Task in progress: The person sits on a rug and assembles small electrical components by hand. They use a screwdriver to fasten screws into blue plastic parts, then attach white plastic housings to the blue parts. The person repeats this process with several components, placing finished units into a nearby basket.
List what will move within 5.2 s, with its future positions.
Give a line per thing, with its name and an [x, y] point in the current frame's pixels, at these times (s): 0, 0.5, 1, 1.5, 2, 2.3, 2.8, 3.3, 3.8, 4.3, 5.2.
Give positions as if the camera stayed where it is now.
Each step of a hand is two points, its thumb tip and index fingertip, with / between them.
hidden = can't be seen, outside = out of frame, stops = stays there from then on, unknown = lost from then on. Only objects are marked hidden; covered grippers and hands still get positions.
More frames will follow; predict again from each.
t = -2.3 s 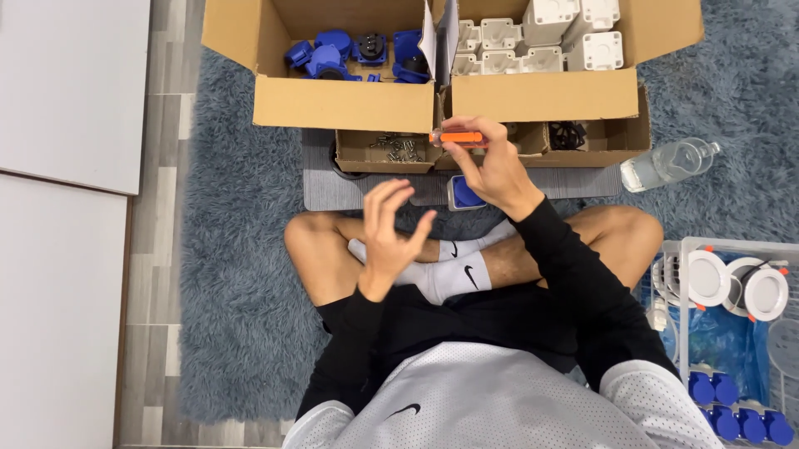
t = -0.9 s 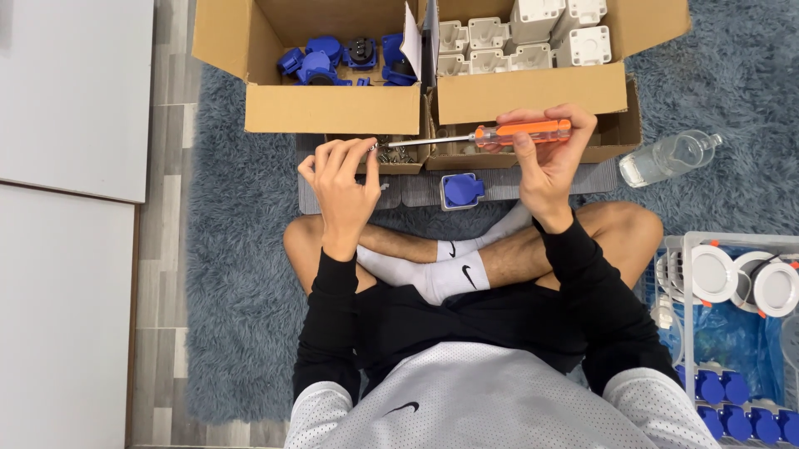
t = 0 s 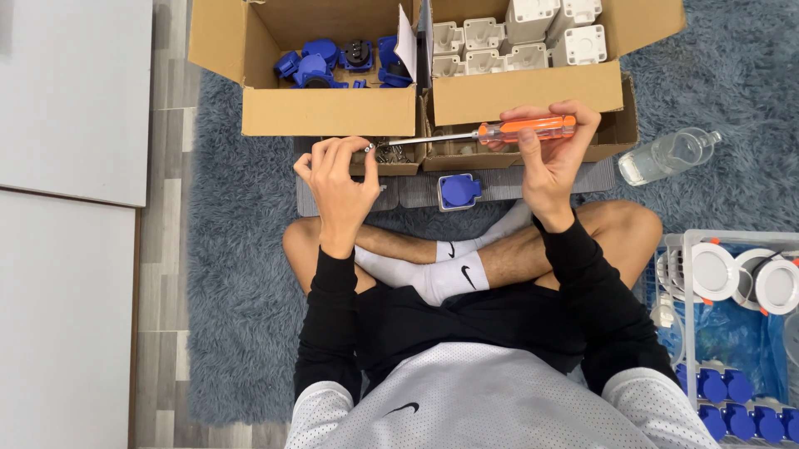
orange-handled screwdriver: [503, 131] [508, 131] [515, 135] [538, 137] [538, 142] [543, 145] [578, 131] [543, 107] [514, 107] [513, 113] [507, 104]
small metal screw: [370, 147] [379, 150] [385, 155] [396, 156] [402, 163] [412, 170] [453, 189] [468, 162] [465, 161] hidden hidden
left hand: [371, 148]/[371, 146] [378, 145]/[380, 141] [385, 151]/[389, 147] [396, 157]/[400, 149] [401, 164]/[406, 158] [411, 172]/[415, 166] [465, 203]/[452, 169] [476, 198]/[460, 175] stops
right hand: [524, 125]/[553, 108] [531, 127]/[560, 109] [539, 132]/[569, 112] [566, 138]/[600, 112] [568, 140]/[603, 113] [568, 144]/[609, 108] [588, 123]/[657, 77] [550, 103]/[599, 55] [525, 116]/[538, 53] [494, 116]/[518, 58] [514, 115]/[497, 48]

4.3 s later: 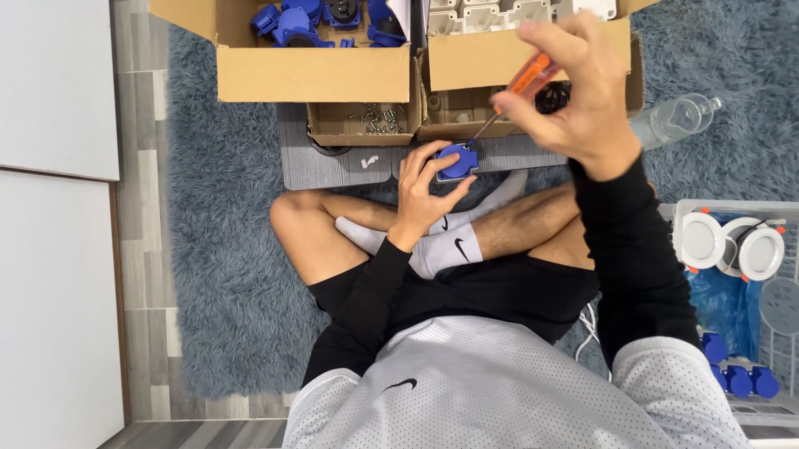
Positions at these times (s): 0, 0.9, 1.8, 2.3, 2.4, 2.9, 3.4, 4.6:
orange-handled screwdriver: [518, 90] [514, 81] [507, 93] [510, 87] [508, 91] [502, 90] [505, 99] [513, 95]
right hand: [497, 93]/[527, 27] [520, 92]/[506, 16] [527, 108]/[503, 24] [459, 91]/[504, 31] [466, 96]/[495, 27] [480, 100]/[491, 40] [525, 114]/[497, 22] [471, 105]/[504, 50]

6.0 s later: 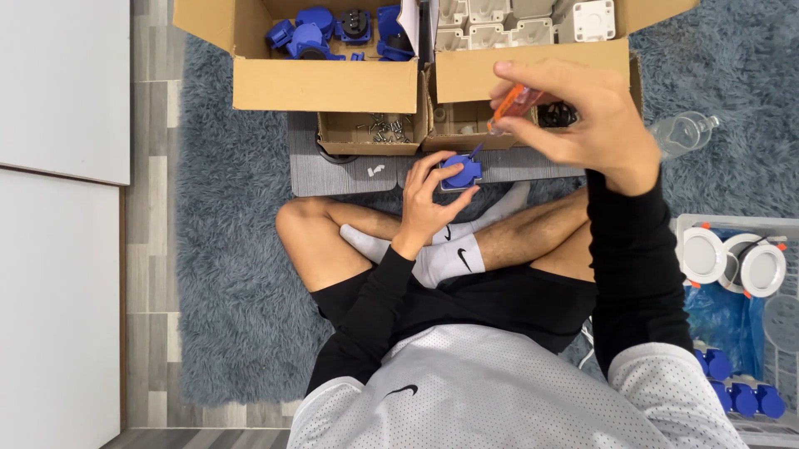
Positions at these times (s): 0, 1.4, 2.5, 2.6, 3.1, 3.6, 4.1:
orange-handled screwdriver: [508, 110] [509, 111] [511, 119] [511, 118] [511, 117] [513, 127] [507, 124]
right hand: [503, 124]/[498, 68] [505, 127]/[496, 63] [484, 125]/[508, 73] [484, 125]/[507, 75] [483, 119]/[510, 71] [526, 142]/[509, 83] [477, 132]/[498, 82]

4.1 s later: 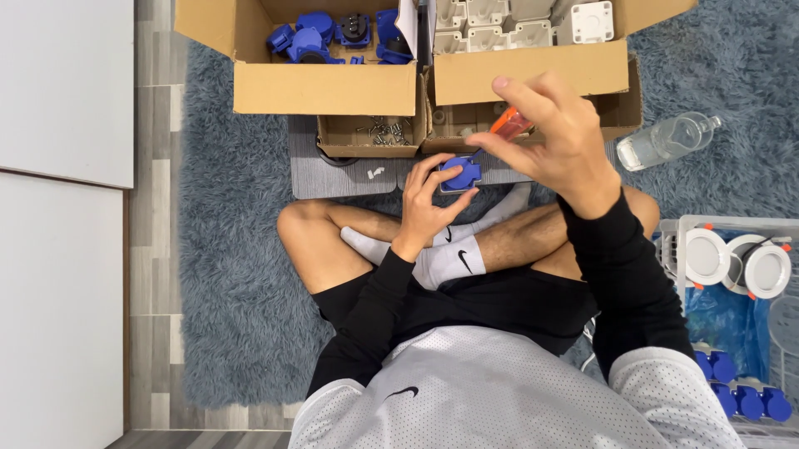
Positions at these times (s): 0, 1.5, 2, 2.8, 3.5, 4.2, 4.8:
orange-handled screwdriver: [507, 126] [470, 132] [450, 129] [530, 147] [530, 142] [537, 149] [584, 147]
small metal screw: hidden hidden hidden [398, 134] [390, 133] [397, 149] [474, 180]
left hand: [472, 191]/[459, 170] [476, 194]/[465, 172] [479, 199]/[471, 176] [397, 142]/[387, 123] [388, 133]/[393, 128] [390, 150]/[390, 142] [465, 201]/[458, 169]
right hand: [477, 134]/[497, 85] [483, 138]/[506, 118] [452, 139]/[466, 118] [553, 152]/[593, 138] [552, 144]/[590, 128] [570, 150]/[608, 129] [596, 148]/[673, 116]

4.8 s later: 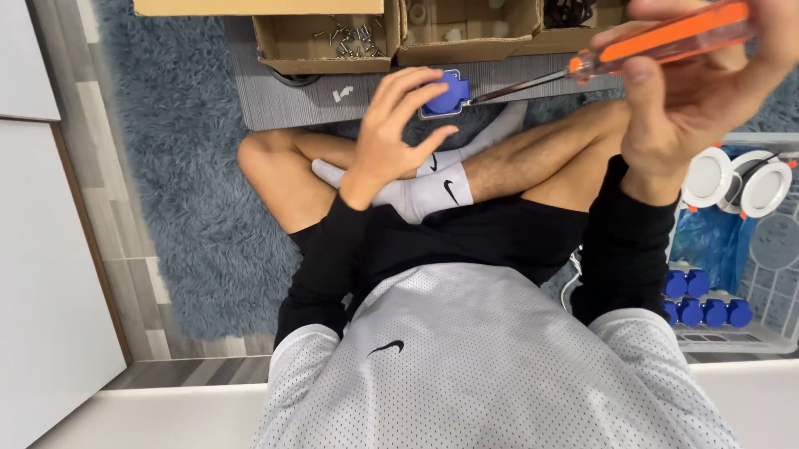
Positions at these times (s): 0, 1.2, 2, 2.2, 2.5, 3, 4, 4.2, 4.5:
orange-handled screwdriver: [618, 54] [535, 77] [536, 83] [534, 85] [535, 90] [530, 81] [533, 86] [524, 81] [532, 82]
left hand: [456, 129]/[447, 88] [469, 115]/[460, 83] [470, 118]/[460, 87] [470, 118]/[460, 88] [471, 119]/[461, 88] [473, 114]/[465, 85] [469, 118]/[461, 89] stops
right hand: [631, 54]/outside [532, 89]/[575, 1] [500, 88]/[565, 21] [556, 111]/[560, 26] [532, 110]/[558, 41] [537, 97]/[532, 15] [561, 112]/[544, 7] [536, 112]/[531, 33] [486, 81]/[530, 20]

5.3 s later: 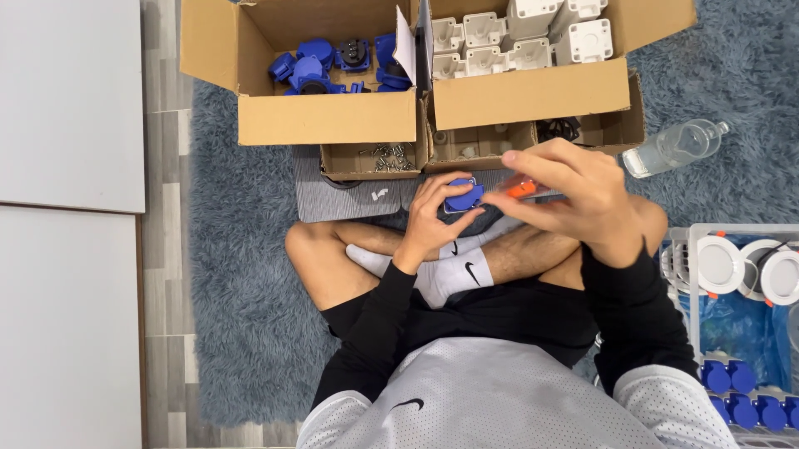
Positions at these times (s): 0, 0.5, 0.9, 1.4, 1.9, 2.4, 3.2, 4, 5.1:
orange-handled screwdriver: [516, 190] [515, 189] [518, 183] [512, 186] [516, 190] [512, 180] [447, 149] [500, 152] [528, 178]
small metal screw: hidden hidden hidden hidden hidden hidden hidden [379, 156] [396, 179]
left hand: [483, 209]/[474, 186] [482, 207]/[472, 185] [483, 207]/[473, 185] [478, 210]/[469, 187] [478, 209]/[468, 189] [478, 207]/[470, 185] [477, 202]/[467, 185] [386, 155]/[376, 137] [397, 176]/[396, 178]
right hand: [493, 185]/[503, 155] [528, 193]/[504, 143] [486, 181]/[508, 144] [528, 204]/[505, 147] [475, 178]/[520, 147] [502, 192]/[519, 141] [440, 159]/[461, 133] [522, 152]/[554, 129] [551, 184]/[593, 165]

